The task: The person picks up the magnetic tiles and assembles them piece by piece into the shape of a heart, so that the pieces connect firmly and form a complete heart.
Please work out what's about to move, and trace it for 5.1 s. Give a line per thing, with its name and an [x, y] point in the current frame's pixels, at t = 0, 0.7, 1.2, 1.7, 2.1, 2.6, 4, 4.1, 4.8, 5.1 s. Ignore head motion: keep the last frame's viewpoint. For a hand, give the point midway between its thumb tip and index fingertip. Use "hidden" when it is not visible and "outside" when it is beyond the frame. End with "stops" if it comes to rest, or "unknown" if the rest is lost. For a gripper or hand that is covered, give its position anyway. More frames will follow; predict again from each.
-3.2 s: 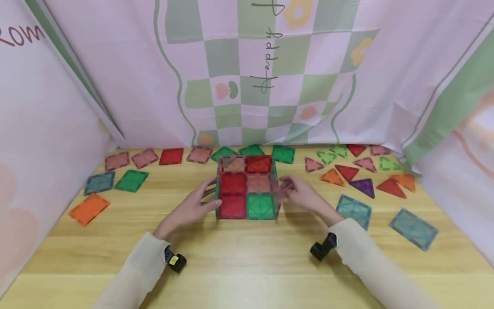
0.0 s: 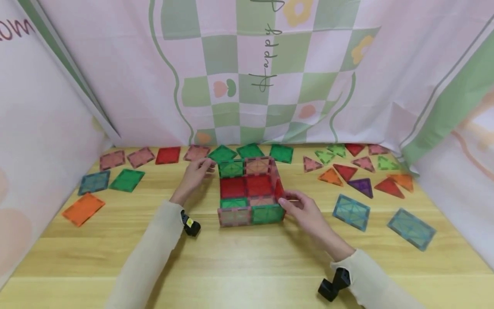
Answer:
orange square tile: [83, 209] [83, 209] [88, 208] [91, 209] [114, 206] [163, 186] [218, 178] stops
left hand: [223, 161] [152, 174] [106, 193] [105, 204] [127, 200] [176, 177] [227, 173] [228, 173] [178, 170] [148, 171]

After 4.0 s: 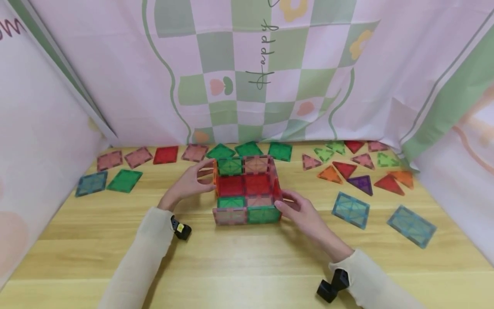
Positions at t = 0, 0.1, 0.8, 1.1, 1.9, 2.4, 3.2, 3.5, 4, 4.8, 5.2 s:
green square tile: [124, 180] [124, 180] [124, 180] [129, 176] [138, 181] [162, 188] [205, 196] [212, 200] stops
left hand: [225, 173] [226, 173] [175, 170] [145, 171] [148, 182] [173, 187] [215, 195] [223, 199] [225, 197] stops

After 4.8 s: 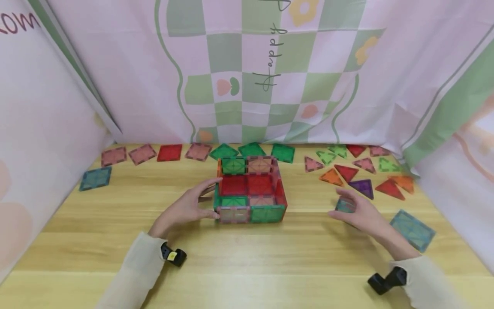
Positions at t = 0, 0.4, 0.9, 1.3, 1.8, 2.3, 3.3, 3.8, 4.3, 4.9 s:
blue square tile: [346, 205] [352, 211] [338, 209] [312, 181] [269, 164] [262, 165] stops
green square tile: [283, 153] [283, 153] [283, 153] [283, 153] [283, 153] [283, 153] [281, 152] [283, 158] [291, 153] [266, 189]
right hand: [342, 199] [362, 212] [347, 207] [322, 181] [280, 162] [272, 163] [291, 153] [293, 157] [300, 154] [275, 189]

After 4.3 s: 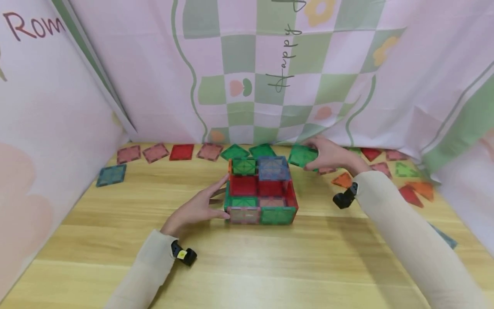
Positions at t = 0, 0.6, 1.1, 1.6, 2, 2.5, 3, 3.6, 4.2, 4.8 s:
green square tile: [303, 156] [276, 192] stops
green square tile: [262, 151] [262, 151] [262, 151] [262, 151] [261, 150] [267, 152] [277, 142] [245, 165] [242, 168] [253, 167]
right hand: [312, 157] [285, 192] [286, 180] [289, 145] [278, 149] [277, 153] [287, 142] [257, 163] [253, 166] [287, 173]

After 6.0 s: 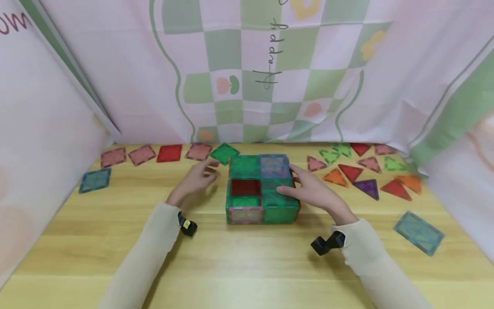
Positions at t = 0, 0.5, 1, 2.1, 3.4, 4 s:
multicolored magnetic tile box: [262, 190] [262, 190] [262, 190] hidden [262, 191] [254, 166]
green square tile: [225, 154] [228, 151] [227, 154] [239, 189] [236, 160] [236, 160]
left hand: [229, 169] [236, 151] [239, 155] [246, 183] [247, 190] [241, 166]

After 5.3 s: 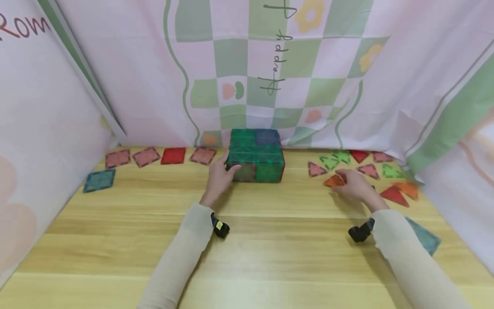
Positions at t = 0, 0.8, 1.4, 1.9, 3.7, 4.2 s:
orange triangle tile: [334, 181] [314, 198] [303, 200] [298, 204] [263, 212] [263, 211]
left hand: [245, 156] [244, 158] [242, 177] [266, 192] [268, 213] [268, 211]
right hand: [342, 179] [322, 199] [309, 197] [304, 201] [351, 185] [375, 194]

